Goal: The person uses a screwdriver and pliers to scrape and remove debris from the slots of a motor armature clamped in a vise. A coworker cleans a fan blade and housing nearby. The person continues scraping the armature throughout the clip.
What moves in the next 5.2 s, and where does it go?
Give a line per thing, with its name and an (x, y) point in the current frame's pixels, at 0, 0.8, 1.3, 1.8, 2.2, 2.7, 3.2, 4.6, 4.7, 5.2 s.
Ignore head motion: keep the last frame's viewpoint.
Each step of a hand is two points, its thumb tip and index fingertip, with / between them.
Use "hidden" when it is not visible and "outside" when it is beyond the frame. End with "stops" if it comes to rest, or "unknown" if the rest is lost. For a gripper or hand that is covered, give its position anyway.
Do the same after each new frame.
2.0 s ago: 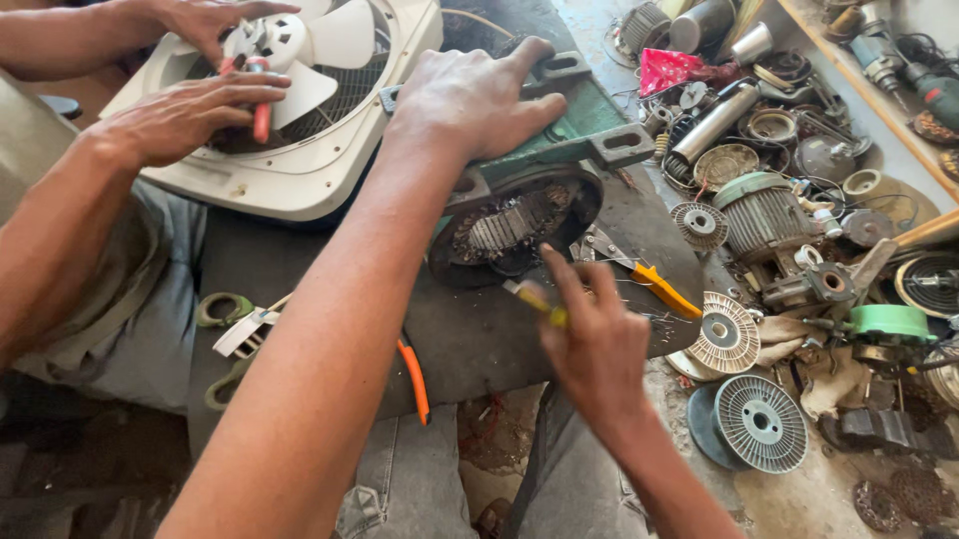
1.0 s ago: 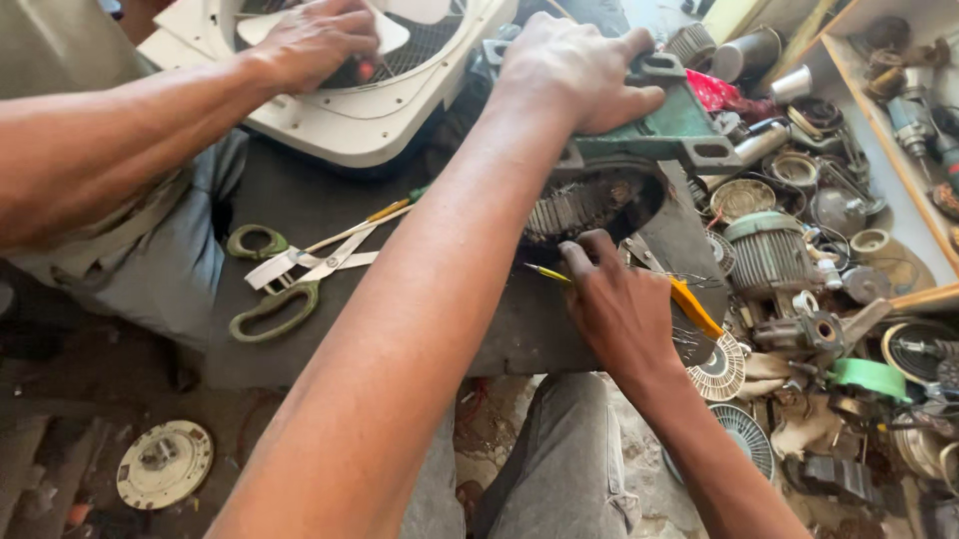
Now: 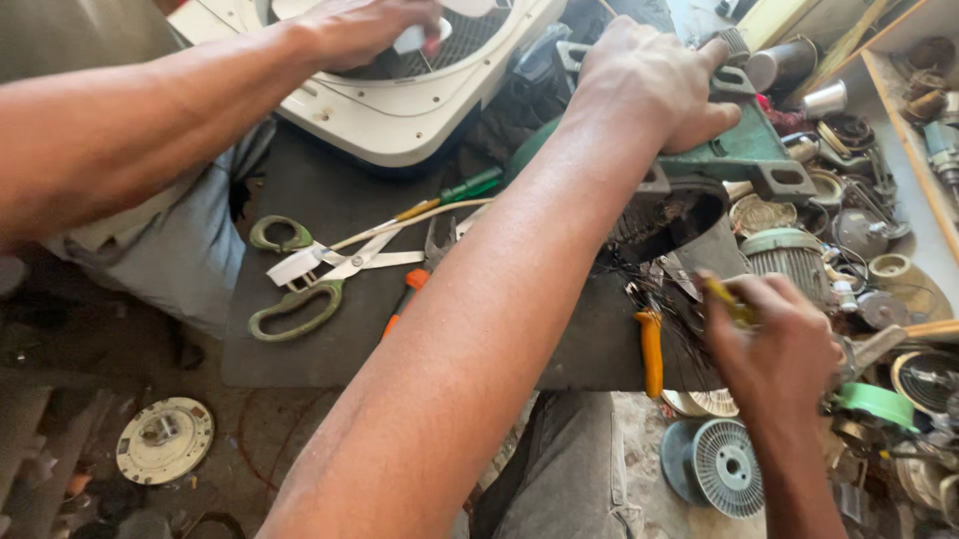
small yellow screwdriver: (728, 299) (579, 267) (618, 298) (707, 351) (731, 326) (560, 424) (610, 304) (567, 294) (580, 307) (720, 306)
green motor stator housing: (667, 168) (652, 169) (649, 171) (650, 172) (625, 171) (623, 166) (611, 166) (613, 166) (615, 165) (624, 170)
bundle of dark winding wires: (667, 307) (686, 334) (686, 334) (645, 296) (638, 318) (671, 325) (637, 283) (665, 328) (665, 328) (649, 309)
left hand: (733, 117)/(713, 49) (725, 121)/(703, 52) (714, 121)/(692, 59) (717, 122)/(692, 64) (701, 112)/(677, 54) (689, 112)/(670, 55) (673, 111)/(660, 50) (673, 110)/(659, 47) (678, 108)/(662, 46) (691, 113)/(674, 54)
right hand: (710, 282)/(728, 297) (567, 270)/(582, 250) (570, 286)/(600, 297) (678, 318)/(691, 303) (712, 297)/(721, 304) (573, 368)/(586, 353) (618, 301)/(628, 277) (546, 270)/(562, 276) (546, 294)/(573, 300) (679, 286)/(699, 295)

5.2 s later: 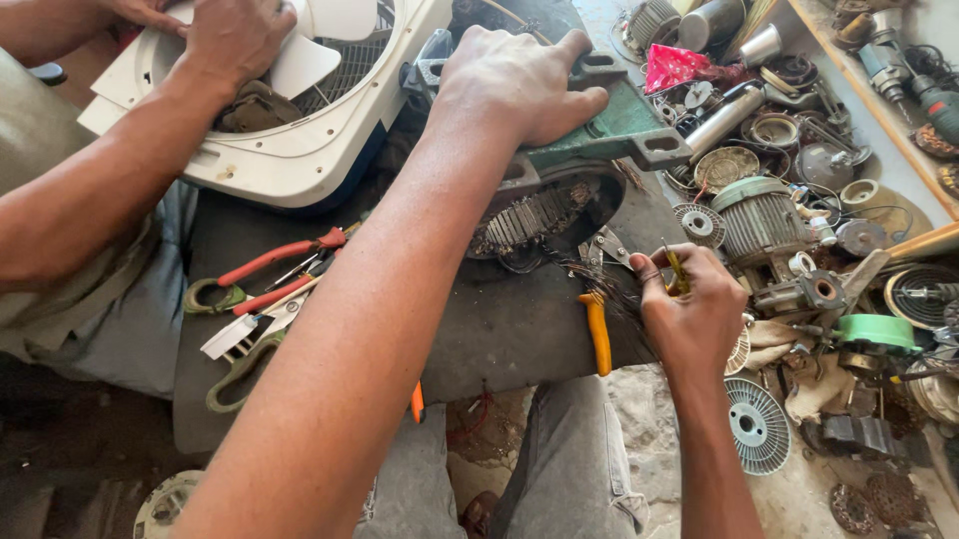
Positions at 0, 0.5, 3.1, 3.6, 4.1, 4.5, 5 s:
small yellow screwdriver: (676, 271) (592, 360) (528, 324) (533, 320) (527, 289) (544, 309) (540, 275)
bundle of dark winding wires: (611, 287) (615, 291) (624, 302) stops
left hand: (600, 96)/(574, 43) (619, 98)/(588, 48) unknown
right hand: (633, 260)/(655, 265) (583, 323)/(601, 296) (518, 315)/(525, 295) (524, 307)/(534, 283) (526, 288)/(536, 266) (522, 292)/(535, 262) (502, 276)/(521, 262)

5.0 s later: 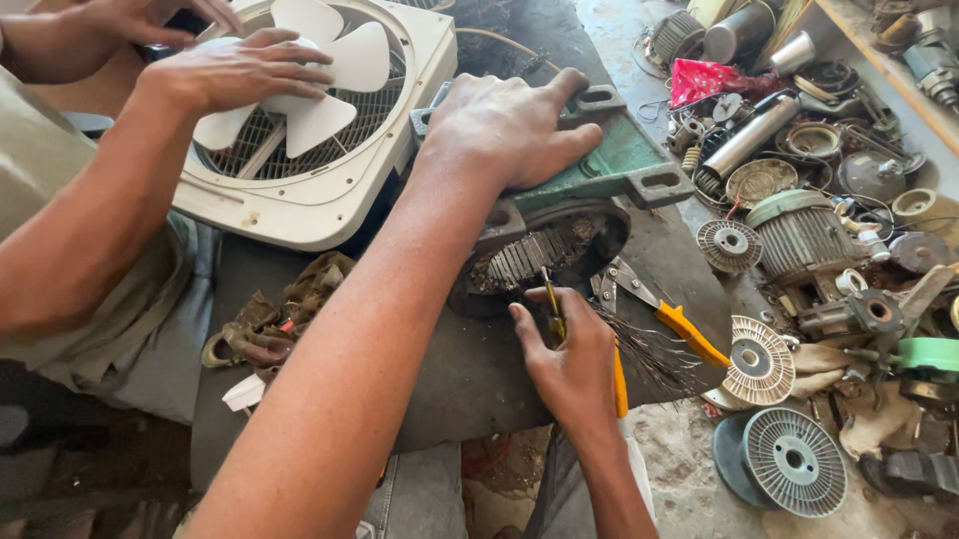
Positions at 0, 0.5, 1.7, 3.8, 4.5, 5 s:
small yellow screwdriver: (554, 307) (562, 333) (856, 368) (528, 323) (537, 341) (545, 340)
green motor stator housing: (554, 195) (576, 195) (573, 192) (553, 181) stops
left hand: (592, 135)/(570, 79) (609, 133)/(587, 77) (612, 122)/(588, 69) (608, 113)/(576, 75) stops
right hand: (515, 309)/(535, 294) (535, 334)/(552, 325) (807, 333)/(797, 339) (521, 313)/(525, 310) (529, 324)/(535, 319) (537, 324)/(543, 317)

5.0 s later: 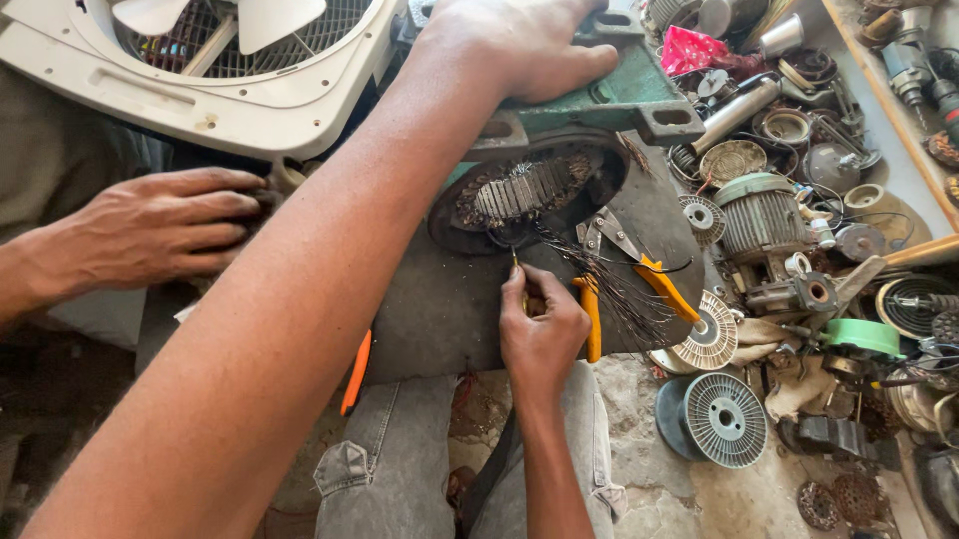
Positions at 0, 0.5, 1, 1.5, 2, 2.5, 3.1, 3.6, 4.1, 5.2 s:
small yellow screwdriver: (521, 287) (518, 293) (513, 287) (518, 288) (508, 246) (525, 253) (549, 277) (611, 345) (705, 298) (579, 298)
green motor stator housing: (551, 132) (551, 131) (546, 128) (541, 133) (547, 134) (554, 134) (561, 138) (571, 139) (554, 136) (572, 138)
bundle of dark winding wires: (617, 287) (617, 287) (617, 287) (617, 287) (617, 287) (617, 287) (617, 287) (595, 275) (616, 289) (629, 297)
left hand: (608, 61)/(588, 8) (607, 64)/(588, 7) (598, 60)/(582, 2) (591, 61)/outside (597, 65)/(577, 8) (605, 69)/(583, 10) (615, 77)/(593, 22) (626, 75)/(600, 24) (613, 74)/(590, 19) (626, 76)/(603, 17)
right hand: (516, 271)/(522, 266) (512, 275)/(519, 268) (508, 272)/(516, 265) (513, 273)/(521, 262) (512, 250)/(511, 245) (497, 243)/(524, 227) (509, 283)/(551, 288) (569, 317)/(584, 320) (678, 271)/(702, 274) (556, 270)/(563, 275)

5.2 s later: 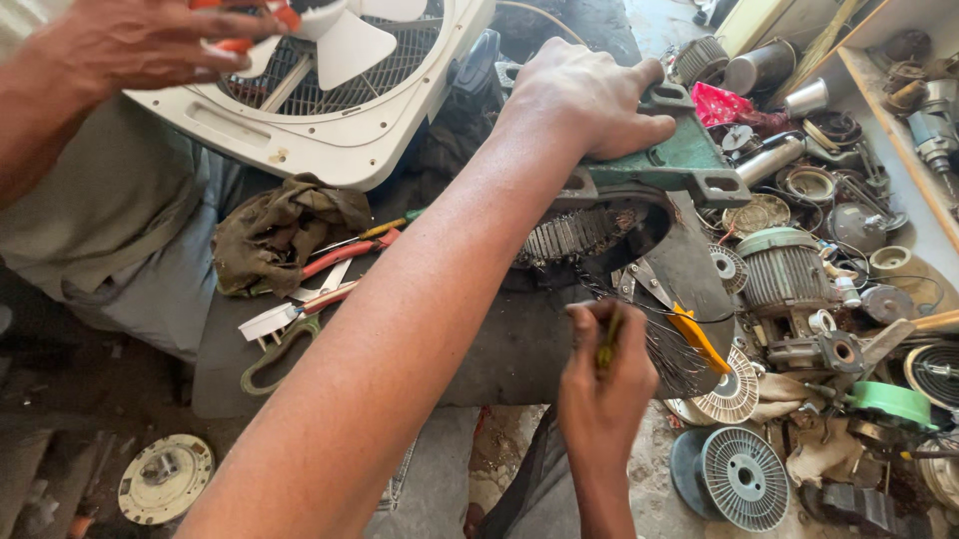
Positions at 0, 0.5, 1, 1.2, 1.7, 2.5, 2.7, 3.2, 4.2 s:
small yellow screwdriver: (607, 341) (727, 374) (518, 296) (551, 304) (629, 438) (562, 370) (505, 376) (636, 420) (605, 304)
green motor stator housing: (607, 183) (609, 181) (608, 179) (606, 181) (596, 178) (569, 187) (575, 192) (595, 194) (528, 203)
bundle of dark winding wires: (659, 344) (639, 320) (650, 335) (650, 335) (636, 328) (556, 324) (537, 318) (533, 352) (533, 352)
left hand: (666, 129)/(644, 73) (665, 123)/(649, 62) (673, 125)/(649, 72) (666, 125)/(641, 76) (656, 126)/(632, 80) (644, 148)/(667, 96) (652, 158)/(673, 112) (678, 168)/(688, 131) (547, 147)/(563, 114)
right hand: (585, 311)/(592, 316) (700, 340)/(703, 347) (519, 311)/(533, 272) (541, 322)/(552, 291) (645, 383)/(615, 378) (560, 384)/(579, 329) (509, 377)/(543, 331) (616, 410)/(617, 354) (617, 329)/(602, 281)

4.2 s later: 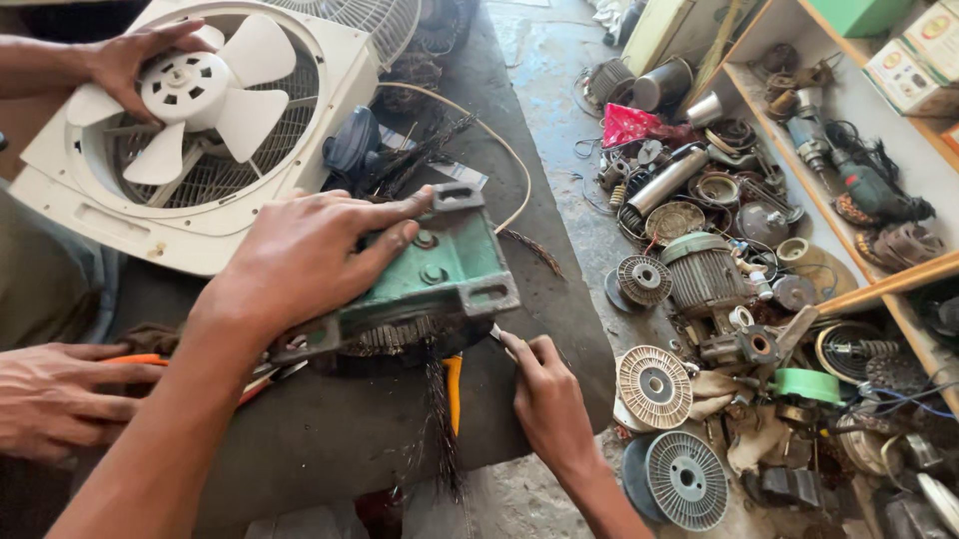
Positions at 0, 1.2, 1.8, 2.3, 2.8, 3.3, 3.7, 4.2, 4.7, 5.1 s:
small yellow screwdriver: (509, 352) (540, 206) (561, 220) (515, 301) (471, 377) (473, 367) (464, 361) (462, 362) (478, 510) (454, 519)
green motor stator housing: (405, 281) (418, 257) (423, 264) (410, 280) stops
bundle of dark winding wires: (441, 419) (435, 372) (417, 381) (418, 400) (429, 386) (424, 387) (423, 394) (418, 415) (400, 439) (394, 470)
left hand: (409, 233)/(427, 195) (459, 372)/(430, 365) (435, 385)/(430, 402) (443, 404)/(408, 362) (437, 390)/(423, 346) (438, 391)/(422, 343) (441, 394)/(425, 342) (447, 406)/(424, 342) (397, 427)/(428, 417) (311, 462)/(347, 498)
right hand: (524, 374)/(504, 331) (483, 225)/(526, 171) (526, 233)/(527, 196) (569, 371)/(553, 336) (456, 364)/(461, 356) (455, 357)/(459, 353) (444, 350)/(454, 338) (459, 372)/(458, 364) (449, 513)/(453, 491) (433, 523)/(430, 513)

